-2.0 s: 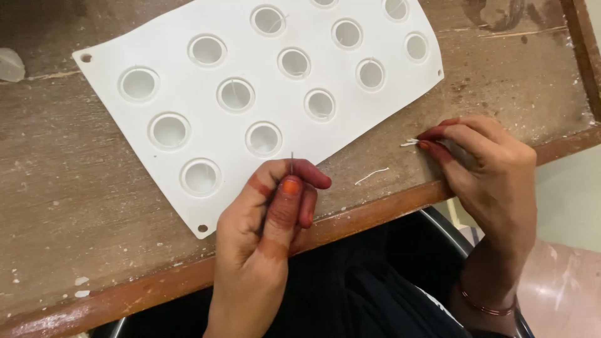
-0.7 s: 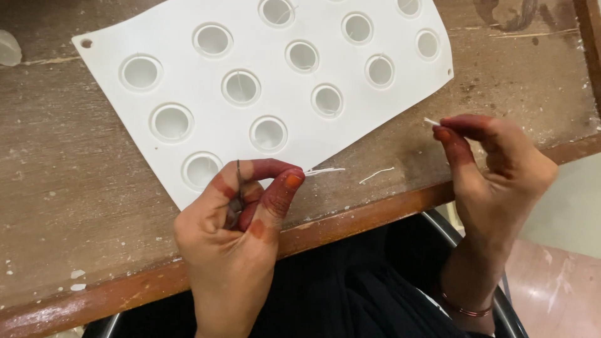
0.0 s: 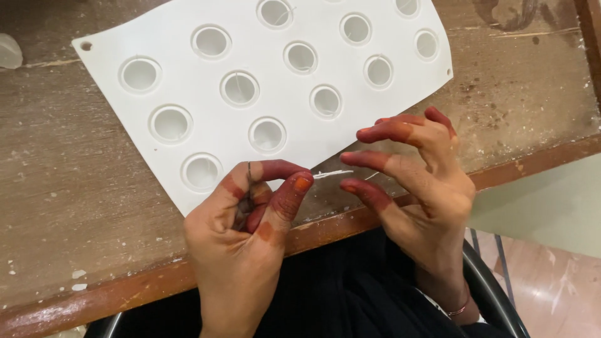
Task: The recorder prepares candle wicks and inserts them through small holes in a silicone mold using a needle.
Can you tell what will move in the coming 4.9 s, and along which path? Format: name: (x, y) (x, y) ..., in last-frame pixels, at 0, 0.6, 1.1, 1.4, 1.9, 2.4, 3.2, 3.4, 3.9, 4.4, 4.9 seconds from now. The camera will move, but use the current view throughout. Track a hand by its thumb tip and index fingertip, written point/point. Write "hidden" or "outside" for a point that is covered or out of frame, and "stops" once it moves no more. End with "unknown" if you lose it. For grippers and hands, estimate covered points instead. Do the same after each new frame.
long metal needle: (250, 180) hidden hidden hidden hidden hidden hidden hidden hidden (329, 188) (332, 186)
short white wick: (334, 173) (408, 141) (350, 175) (334, 186) (337, 201) (342, 201) (349, 197) (351, 196) (361, 192) (354, 181) (350, 181)
short white wick: (322, 176) (336, 182) (336, 167) (336, 167) (336, 167) (336, 167) (336, 167) (336, 167) hidden hidden hidden
left hand: (305, 180)/(299, 173) (327, 187)/(316, 175) (344, 195)/(340, 178) (331, 199)/(332, 180) (327, 207)/(324, 191) (330, 210)/(326, 195) (334, 207)/(329, 194) (320, 201)/(321, 183) (297, 192)/(317, 151) (319, 202)/(327, 180) (319, 203)/(327, 179)
right hand: (342, 184)/(354, 160) (419, 152)/(435, 139) (351, 195)/(372, 181) (339, 210)/(355, 201) (352, 223)/(367, 178) (344, 200)/(361, 183) (348, 197)/(363, 183) (361, 197)/(369, 182) (370, 190)/(374, 190) (367, 178)/(368, 178) (360, 181)/(366, 177)

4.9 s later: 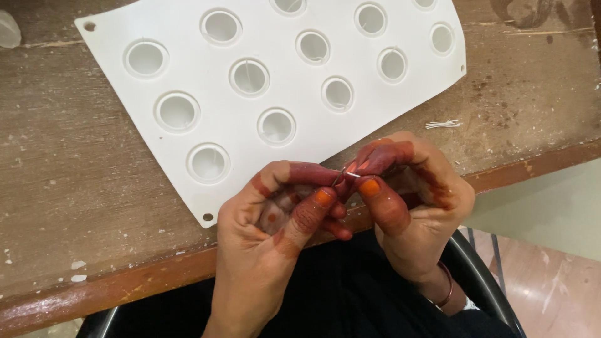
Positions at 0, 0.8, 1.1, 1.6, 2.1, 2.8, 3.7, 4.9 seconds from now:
long metal needle: (337, 179) (339, 181) (339, 181) (341, 180) (341, 180) (343, 179) (346, 186) (388, 142)
left hand: (324, 196)/(332, 173) (326, 195)/(334, 172) (330, 196)/(336, 174) (330, 197)/(336, 174) (333, 197)/(336, 175) (334, 196)/(335, 177) (333, 194)/(326, 181) (61, 168)/(64, 90)
right hand: (365, 175)/(371, 171) (361, 177)/(372, 171) (364, 177)/(373, 171) (360, 178)/(373, 174) (361, 179)/(372, 176) (358, 175)/(369, 165) (369, 181)/(366, 172) (456, 137)/(487, 118)

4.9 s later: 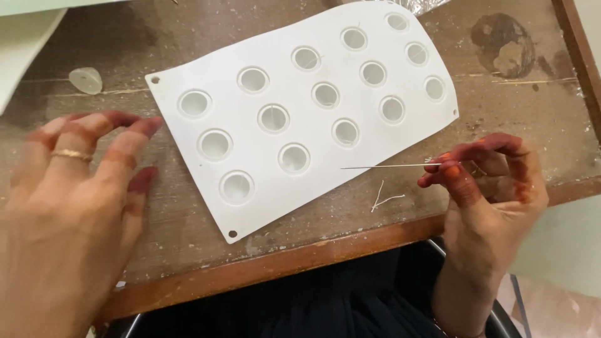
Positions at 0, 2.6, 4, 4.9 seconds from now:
white silicone mold: (305, 108) (292, 89) (320, 91) (320, 96)
long metal needle: (394, 166) hidden (400, 206) (395, 211)
left hand: (133, 182)/(145, 123) (279, 167)/(297, 158) (308, 178)/(321, 168) (313, 183)/(325, 177)

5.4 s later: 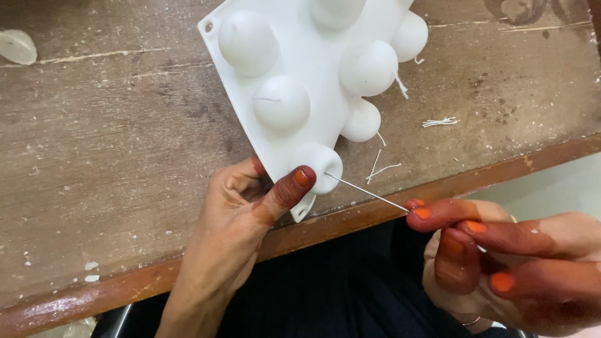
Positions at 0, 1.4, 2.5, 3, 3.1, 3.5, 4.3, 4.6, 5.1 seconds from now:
white silicone mold: (315, 75) (317, 80) (318, 80) (335, 62) (372, 59) (367, 75) (365, 102) (357, 99) (340, 91)
long metal needle: (387, 201) (371, 195) (377, 186) (334, 172) (333, 164) (275, 143) (252, 129) (255, 127) (259, 124)
short white wick: (481, 248) (437, 229) (444, 201) (376, 192) (362, 187) hidden hidden hidden hidden
left hand: (308, 178)/(316, 171) (317, 182)/(319, 169) (308, 193)/(310, 162) (251, 156)/(263, 130) (248, 127)/(262, 97) (217, 71)/(229, 50) (233, 140)/(237, 116) (232, 136)/(217, 130) (273, 144)/(194, 80)
right hand: (458, 229)/(468, 226) (426, 218)/(479, 234) (430, 187)/(488, 201) unknown

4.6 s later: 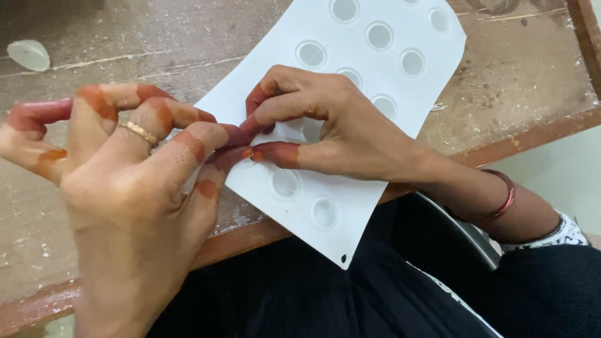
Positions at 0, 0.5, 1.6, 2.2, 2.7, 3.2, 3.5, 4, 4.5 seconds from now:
white silicone mold: (343, 108) (326, 103) (316, 104) (311, 105) (312, 104) (304, 96) (308, 91) (305, 92) (310, 92)
long metal needle: (248, 142) (251, 138) (239, 135) (237, 136) (244, 131) (275, 91) (317, 53) (320, 57) (322, 59)
left hand: (228, 152)/(213, 148) (266, 156)/(188, 104) (242, 173)/(184, 119) (241, 172)/(180, 117) (243, 177)/(184, 123) (204, 157)/(188, 142) (199, 149)/(208, 136) (195, 134)/(181, 153) (218, 147)/(210, 146)
right hand: (263, 164)/(241, 139) (252, 160)/(244, 138) (264, 144)/(261, 128) (266, 143)/(268, 126) (280, 132)/(284, 115) (330, 88)/(339, 80) (373, 54)/(380, 54) (368, 58)/(377, 57) (367, 60)/(377, 58)

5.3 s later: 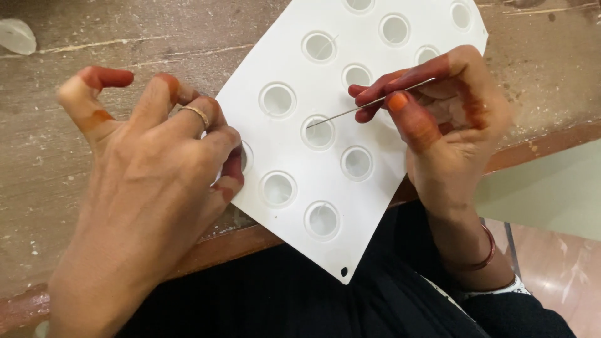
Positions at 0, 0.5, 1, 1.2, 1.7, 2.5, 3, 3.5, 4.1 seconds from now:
white silicone mold: (338, 106) (338, 108) (336, 112) (336, 112) (323, 118) (290, 124) (281, 124) (264, 115) (290, 99)
long metal needle: (372, 103) (374, 101) (383, 100) (414, 90) (559, 66) (492, 121) stops
left hand: (238, 167)/(231, 157) (230, 173)/(216, 143) (198, 125)/(175, 107) (156, 150)/(124, 144) (177, 177)/(122, 139) (178, 197)/(102, 143) (170, 194)/(94, 130) (117, 166)/(83, 133) (153, 137)/(103, 86)
right hand: (397, 89)/(402, 82) (401, 88)/(403, 89) (410, 89)/(413, 89) (451, 80)/(451, 80) outside/(585, 66) (488, 64)/(505, 37) (431, 50)/(439, 29) (465, 43)/(468, 30) (477, 64)/(477, 46)

